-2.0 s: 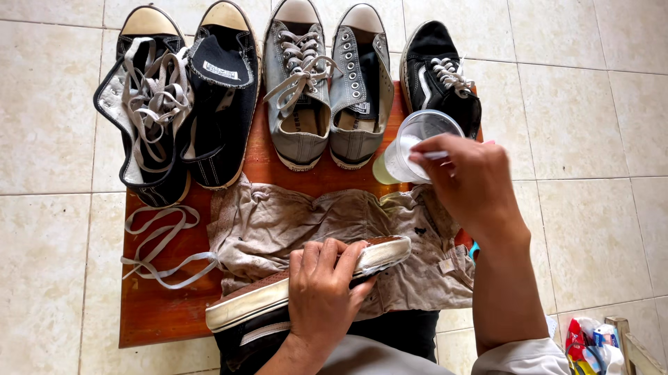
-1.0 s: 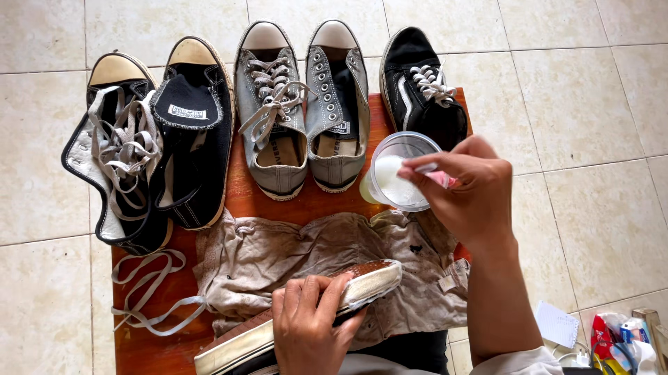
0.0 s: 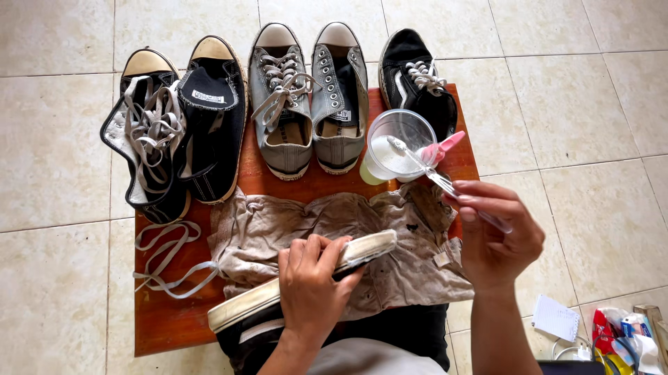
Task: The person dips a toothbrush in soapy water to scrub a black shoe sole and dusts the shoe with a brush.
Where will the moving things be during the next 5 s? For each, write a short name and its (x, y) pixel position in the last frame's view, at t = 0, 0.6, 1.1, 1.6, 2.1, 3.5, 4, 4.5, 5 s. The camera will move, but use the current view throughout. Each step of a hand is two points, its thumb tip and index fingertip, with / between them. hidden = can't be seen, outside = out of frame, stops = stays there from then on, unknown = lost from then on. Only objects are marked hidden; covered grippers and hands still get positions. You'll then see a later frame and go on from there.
clear toothbrush: (446, 184) (435, 205) (435, 203) (394, 267) (409, 275) (398, 281) (379, 292) (413, 278) (378, 297)
left hand: (361, 270)/(346, 242) (362, 267)/(347, 242) (361, 270)/(349, 246) (363, 266)/(347, 243) (366, 272)/(348, 245) (345, 279)/(327, 251) (346, 282)/(329, 254) stops
right hand: (467, 207)/(467, 204) (445, 221)/(447, 208) (442, 213)/(440, 192) (402, 289)/(398, 261) (412, 298)/(412, 271) (399, 301)/(401, 282) (384, 317)/(380, 292) (416, 296)/(418, 272) (385, 321)/(380, 297)

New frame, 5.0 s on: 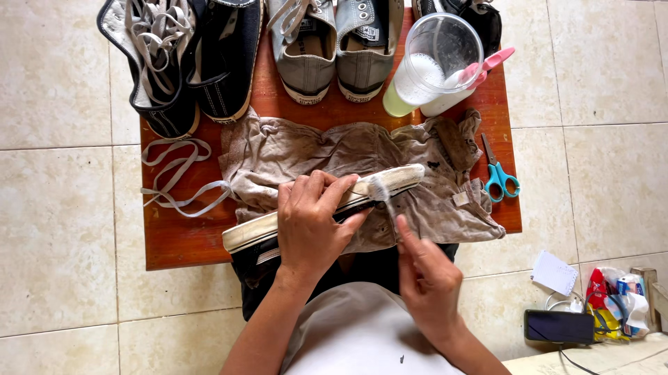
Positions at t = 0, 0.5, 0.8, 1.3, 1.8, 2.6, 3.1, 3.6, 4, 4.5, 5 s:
clear toothbrush: (398, 224) (409, 209) (402, 216) (424, 208) (394, 224) (438, 200) (419, 219) (435, 206) (418, 216) (433, 203) (435, 201)
right hand: (402, 248)/(402, 222) (413, 244)/(412, 212) (412, 249)/(407, 216) (428, 237)/(430, 206) (405, 255)/(396, 222) (443, 227)/(445, 198) (423, 246)/(425, 217) (435, 235)/(442, 205) (418, 241)/(425, 212) (432, 232)/(442, 204) (432, 227)/(442, 200)

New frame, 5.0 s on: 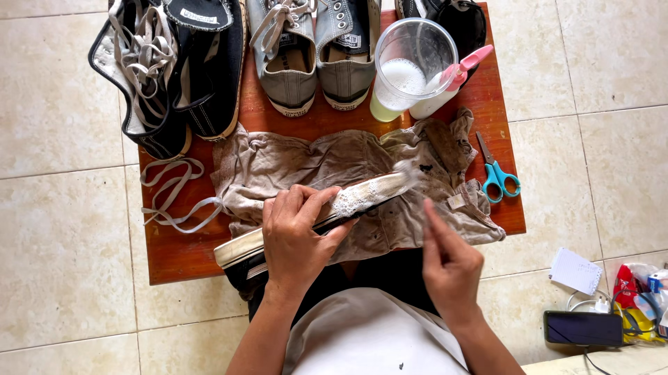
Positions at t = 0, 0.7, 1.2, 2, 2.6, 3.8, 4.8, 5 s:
clear toothbrush: (424, 207) (422, 211) (428, 216) (393, 220) (397, 227) (425, 210) (426, 205) (386, 233)
right hand: (423, 234)/(429, 207) (422, 237)/(428, 210) (429, 239)/(434, 212) (401, 249)/(401, 220) (403, 252)/(403, 223) (425, 236)/(430, 207) (430, 226)/(434, 201) (394, 257)/(388, 231)

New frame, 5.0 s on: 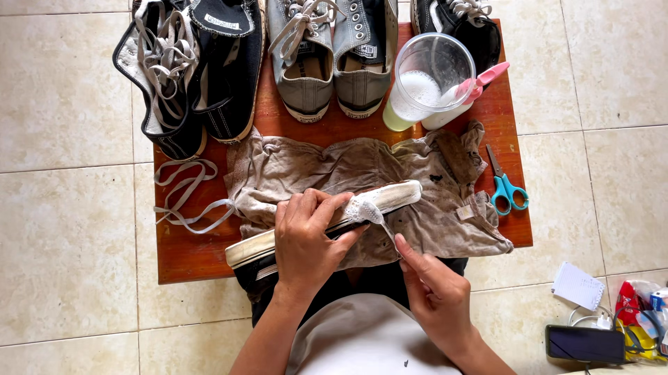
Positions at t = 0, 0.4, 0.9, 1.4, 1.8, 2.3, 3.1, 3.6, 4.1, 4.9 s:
clear toothbrush: (398, 242) (418, 225) (419, 236) (429, 227) (427, 231) (433, 218) (411, 237) (434, 215) (421, 237) (434, 226)
right hand: (404, 265)/(400, 239) (421, 254)/(423, 227) (421, 260)/(424, 232) (427, 248)/(433, 222) (427, 250)/(433, 227) (435, 239)/(439, 215) (415, 259)/(417, 233) (434, 235)/(439, 211) (420, 257)/(426, 233) (431, 250)/(440, 226)

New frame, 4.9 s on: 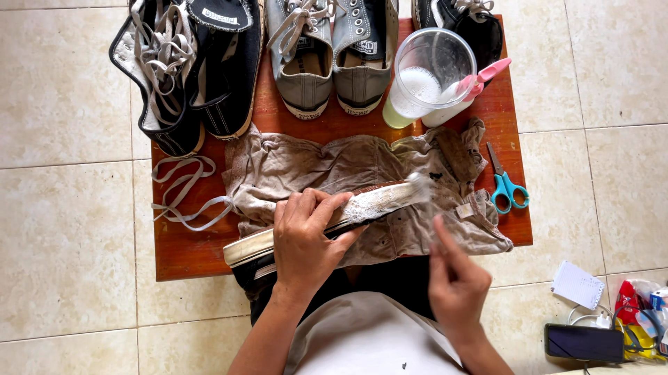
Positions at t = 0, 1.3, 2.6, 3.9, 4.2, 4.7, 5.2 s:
black sneaker with white sole: (317, 230) (318, 231) (340, 216) stops
clear toothbrush: (434, 224) (429, 217) (463, 213) (396, 236) (391, 241) (436, 212) (399, 238)
left hand: (360, 225)/(347, 196) (362, 226)/(348, 197) (380, 209)/(379, 186) (378, 215)/(354, 191) stops
right hand: (431, 249)/(441, 225) (428, 245)/(436, 217) (459, 236)/(468, 209) (403, 263)/(398, 235) (402, 267)/(392, 239) (440, 238)/(444, 212) (404, 261)/(401, 235)

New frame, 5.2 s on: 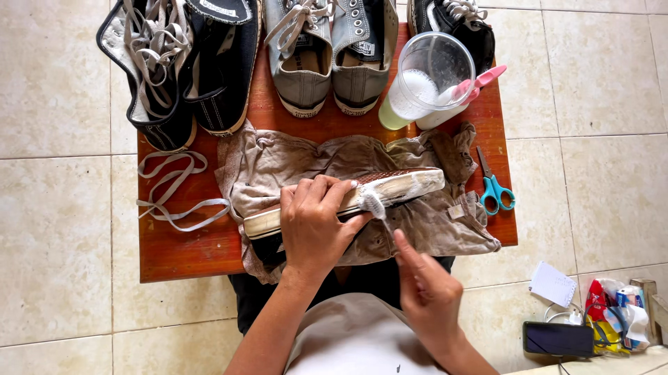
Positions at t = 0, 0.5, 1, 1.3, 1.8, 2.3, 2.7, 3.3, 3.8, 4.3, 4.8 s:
clear toothbrush: (396, 237) (430, 216) (417, 214) (412, 219) (424, 215) (401, 223) (427, 214) (409, 221) (396, 220) (408, 210) (377, 217)
left hand: (370, 214)/(351, 187) (375, 212)/(352, 187) (376, 210)/(352, 186) (374, 209)/(352, 185) (373, 209)/(351, 185) (374, 209)/(350, 186) (376, 210)/(350, 186) (376, 210)/(350, 185) (376, 212)/(351, 184) (375, 215)/(347, 178) (388, 239)/(371, 223)
right hand: (400, 261)/(399, 234) (428, 243)/(437, 219) (425, 241)/(425, 215) (413, 243)/(421, 219) (418, 241)/(429, 217) (402, 249)/(407, 225) (424, 242)/(433, 217) (417, 249)/(417, 219) (405, 253)/(401, 222) (417, 242)/(418, 210) (396, 249)/(404, 222)

